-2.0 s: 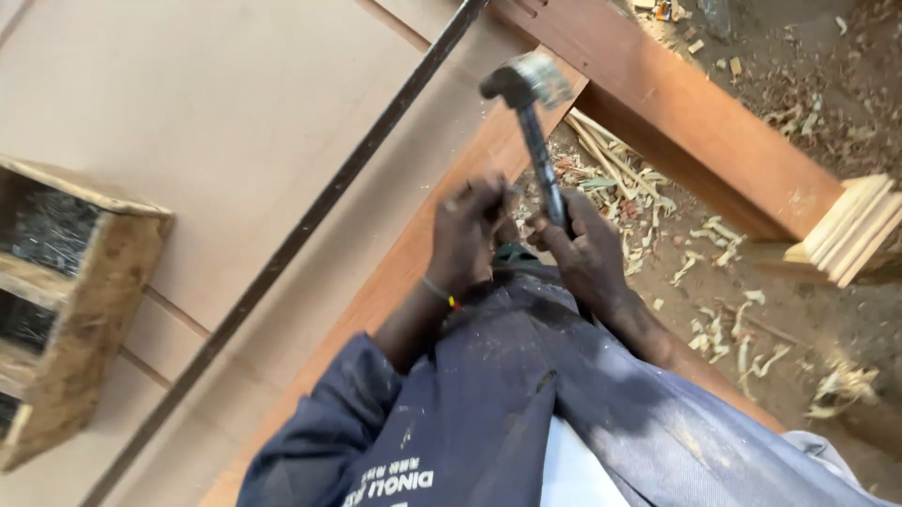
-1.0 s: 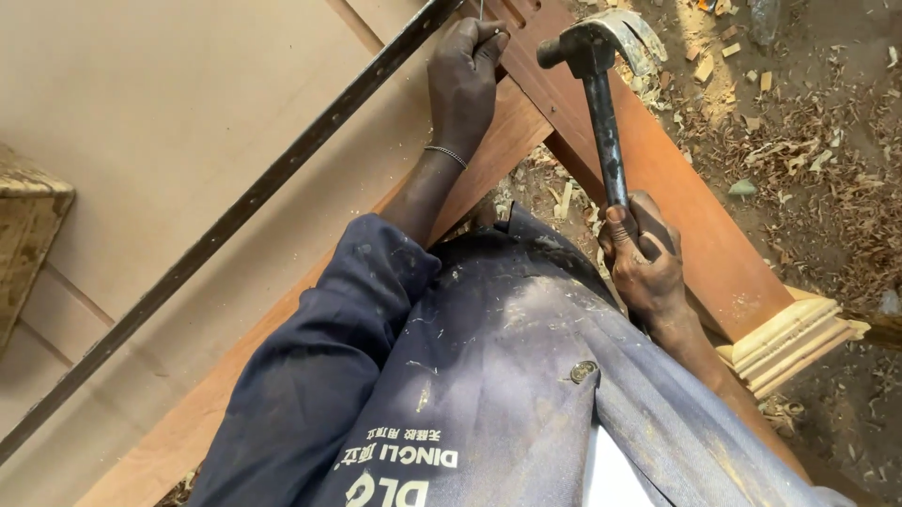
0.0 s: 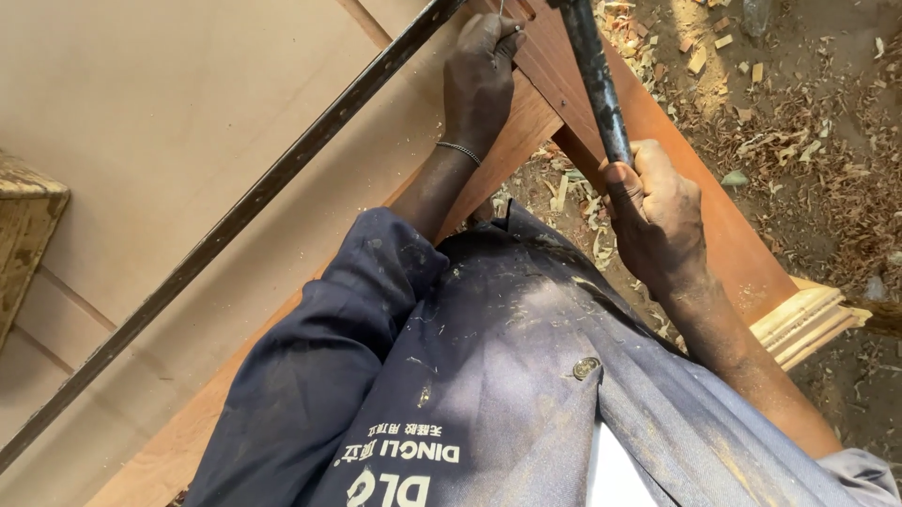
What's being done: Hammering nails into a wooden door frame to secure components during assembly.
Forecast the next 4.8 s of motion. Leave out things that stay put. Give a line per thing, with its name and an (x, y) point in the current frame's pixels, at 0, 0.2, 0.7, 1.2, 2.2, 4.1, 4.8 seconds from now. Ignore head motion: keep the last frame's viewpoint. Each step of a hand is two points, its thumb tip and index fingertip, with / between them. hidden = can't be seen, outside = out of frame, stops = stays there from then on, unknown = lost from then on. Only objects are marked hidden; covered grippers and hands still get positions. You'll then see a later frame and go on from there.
claw hammer with metal handle: (596, 77) (604, 79) (614, 83) (699, 86) (569, 114) (568, 101) (603, 105)
thin steel nail: (502, 8) (502, 9) (504, 8) (442, 27) (453, 50) (461, 37) (561, 171)
left hand: (520, 34)/(520, 46) (520, 36)/(521, 43) (522, 36)/(521, 42) (447, 70)/(456, 32) (462, 57)/(466, 82) (459, 74)/(473, 78) (561, 149)/(560, 151)
right hand: (614, 163)/(613, 180) (622, 164)/(618, 176) (623, 164)/(626, 171) (674, 210)/(649, 191) (596, 159)/(615, 168) (572, 170)/(580, 182) (563, 172)/(568, 175)

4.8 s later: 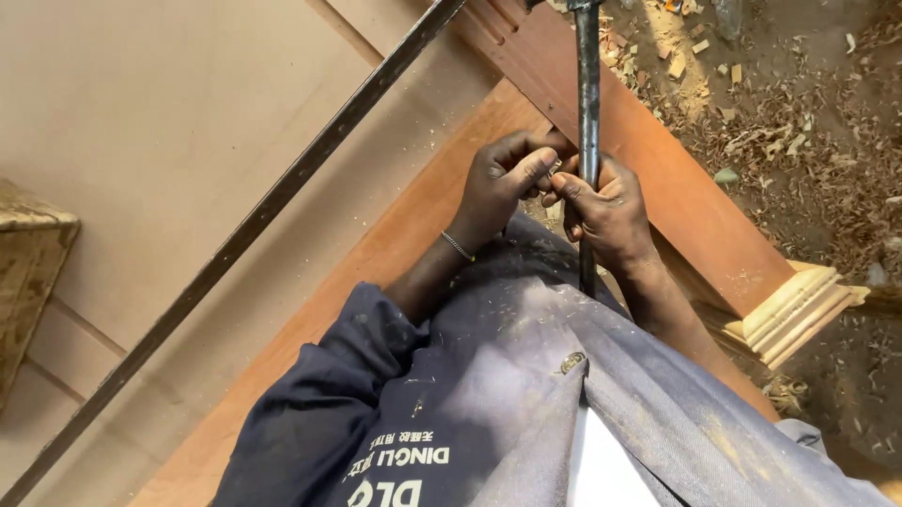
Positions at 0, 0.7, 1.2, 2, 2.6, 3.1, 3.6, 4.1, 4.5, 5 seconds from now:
claw hammer with metal handle: (588, 106) (597, 156) (599, 158) (642, 147) (640, 127) (604, 132) (596, 124) (589, 121) (586, 166) (580, 173)
thin steel nail: (552, 169) (500, 79) (511, 51) (533, 67) (537, 76) (537, 83) (524, 88) (524, 88) hidden hidden
left hand: (552, 148)/(550, 151) (489, 66)/(496, 70) (516, 61)/(516, 62) (537, 76)/(541, 72) (539, 81)/(544, 76) (538, 85)/(534, 93) (486, 62)/(492, 28) (477, 66)/(482, 31) stops
right hand: (555, 171)/(560, 174) (609, 219)/(601, 239) (602, 220)/(602, 234) (637, 213)/(620, 233) (642, 192)/(626, 205) (619, 192)/(626, 223) (619, 191)/(624, 212) (608, 188)/(613, 211) (634, 99)/(633, 123) (565, 229)/(595, 228)

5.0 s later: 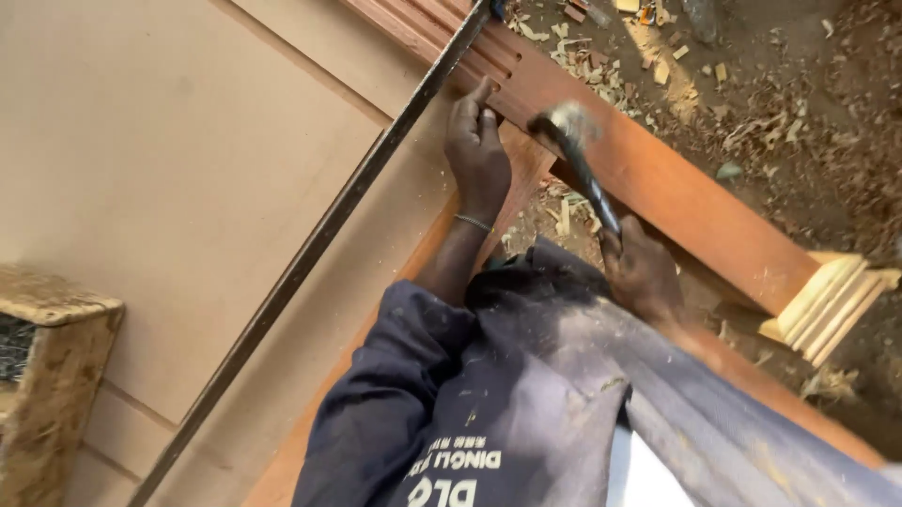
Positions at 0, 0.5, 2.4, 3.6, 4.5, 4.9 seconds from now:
claw hammer with metal handle: (589, 186) (596, 151) (450, 216) (622, 192) (609, 162) (798, 197)
left hand: (481, 103)/(482, 70) (484, 103)/(484, 68) outside (485, 133)/(488, 147) stops
right hand: (584, 242)/(612, 237) (610, 213)/(612, 224) (493, 254)/(510, 240) (640, 264)/(618, 274) (622, 220)/(623, 238) (727, 245)/(689, 236)

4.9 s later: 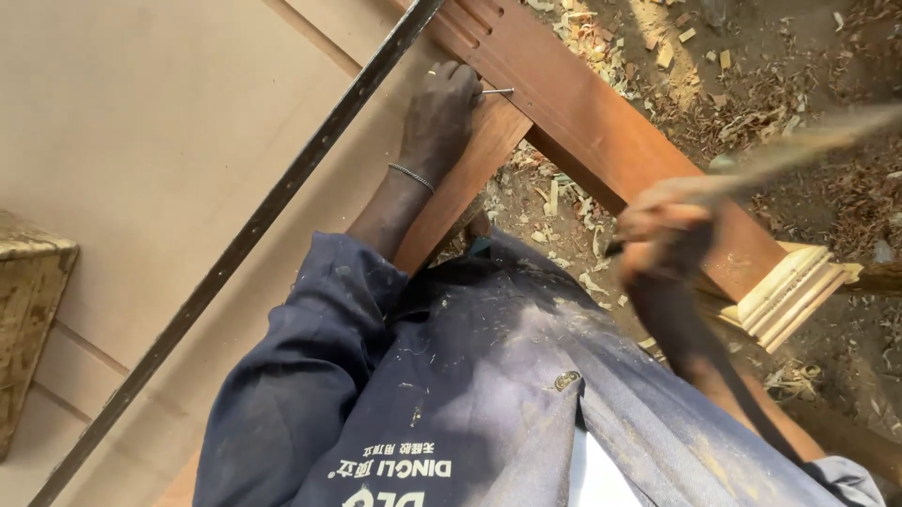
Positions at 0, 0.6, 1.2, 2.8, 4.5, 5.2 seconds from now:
claw hammer with metal handle: (761, 169) (633, 140) (590, 172) (549, 95) (544, 106) (564, 114)
thick steel nail used as a punch: (495, 92) (515, 99) (518, 109) (450, 57) (459, 68) (460, 73)
left hand: (473, 90)/(472, 102) (497, 90)/(493, 101) (501, 95)/(494, 101) (445, 78)/(443, 84) (444, 77)/(447, 79) (440, 77)/(448, 76)
right hand: (688, 215)/(655, 208) (624, 205)/(604, 221) (608, 229)/(589, 240) (565, 168)/(567, 176) (563, 158)/(572, 190) (566, 169)/(576, 200)

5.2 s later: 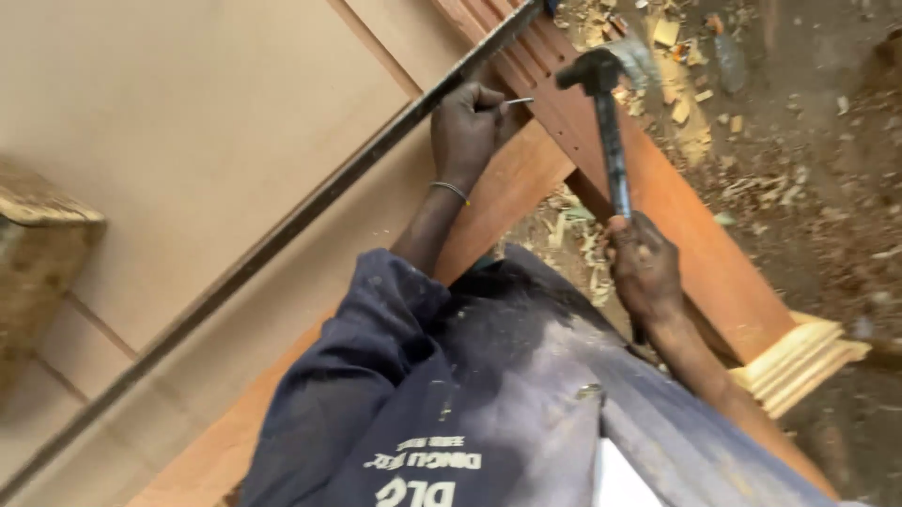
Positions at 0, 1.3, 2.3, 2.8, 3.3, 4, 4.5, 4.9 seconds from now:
claw hammer with metal handle: (613, 155) (571, 68) (523, 50) outside (564, 61) (546, 29) (522, 56) (577, 39)
thick steel nail used as a punch: (516, 101) outside (442, 8) (442, 9) (442, 7) (443, 10) (441, 16) (442, 4)
left hand: (495, 101)/(504, 102) outside/(418, 10) (412, 1)/(416, 16) outside/(416, 15) outside/(414, 18) (403, 2)/(414, 17) (406, 8)/(414, 19) outside/(415, 16)
right hand: (609, 208)/(612, 238) (588, 144)/(580, 170) (559, 97)/(563, 75) (665, 46)/(645, 71) (584, 120)/(586, 147) (574, 85)/(580, 112) (564, 102)/(579, 121) (620, 87)/(622, 106)

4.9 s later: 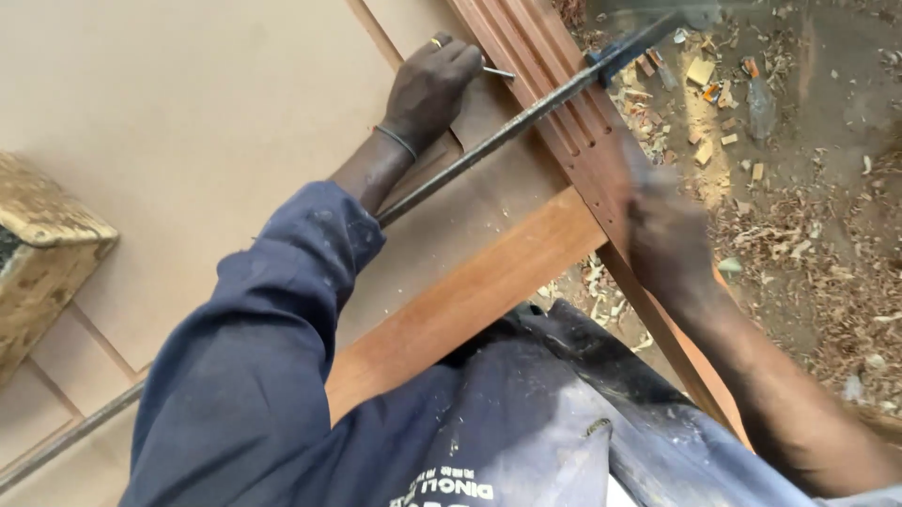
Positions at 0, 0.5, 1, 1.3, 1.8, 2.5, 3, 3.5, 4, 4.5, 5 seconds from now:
claw hammer with metal handle: (634, 141) (665, 181) (391, 233) (263, 311) (189, 357) (150, 259) (161, 176) (166, 182) (173, 182) (173, 183) (118, 215)
thick steel nail used as a punch: (496, 72) (357, 252) (200, 453) (117, 482) outside outside outside outside outside outside hidden
left hand: (462, 62)/(467, 80) (372, 47)/(385, 57) (210, 430)/(220, 422) (138, 471)/(106, 475) outside outside outside outside/(3, 314) outside outside outside
right hand: (673, 197)/(671, 214) (655, 258)/(637, 277) (444, 283)/(463, 289) (335, 342)/(341, 326) (202, 386)/(214, 374) (145, 283)/(166, 274) (173, 225)/(195, 214) (174, 229)/(200, 215) (180, 226)/(205, 213) (178, 226)/(203, 215) (123, 243)/(128, 206)

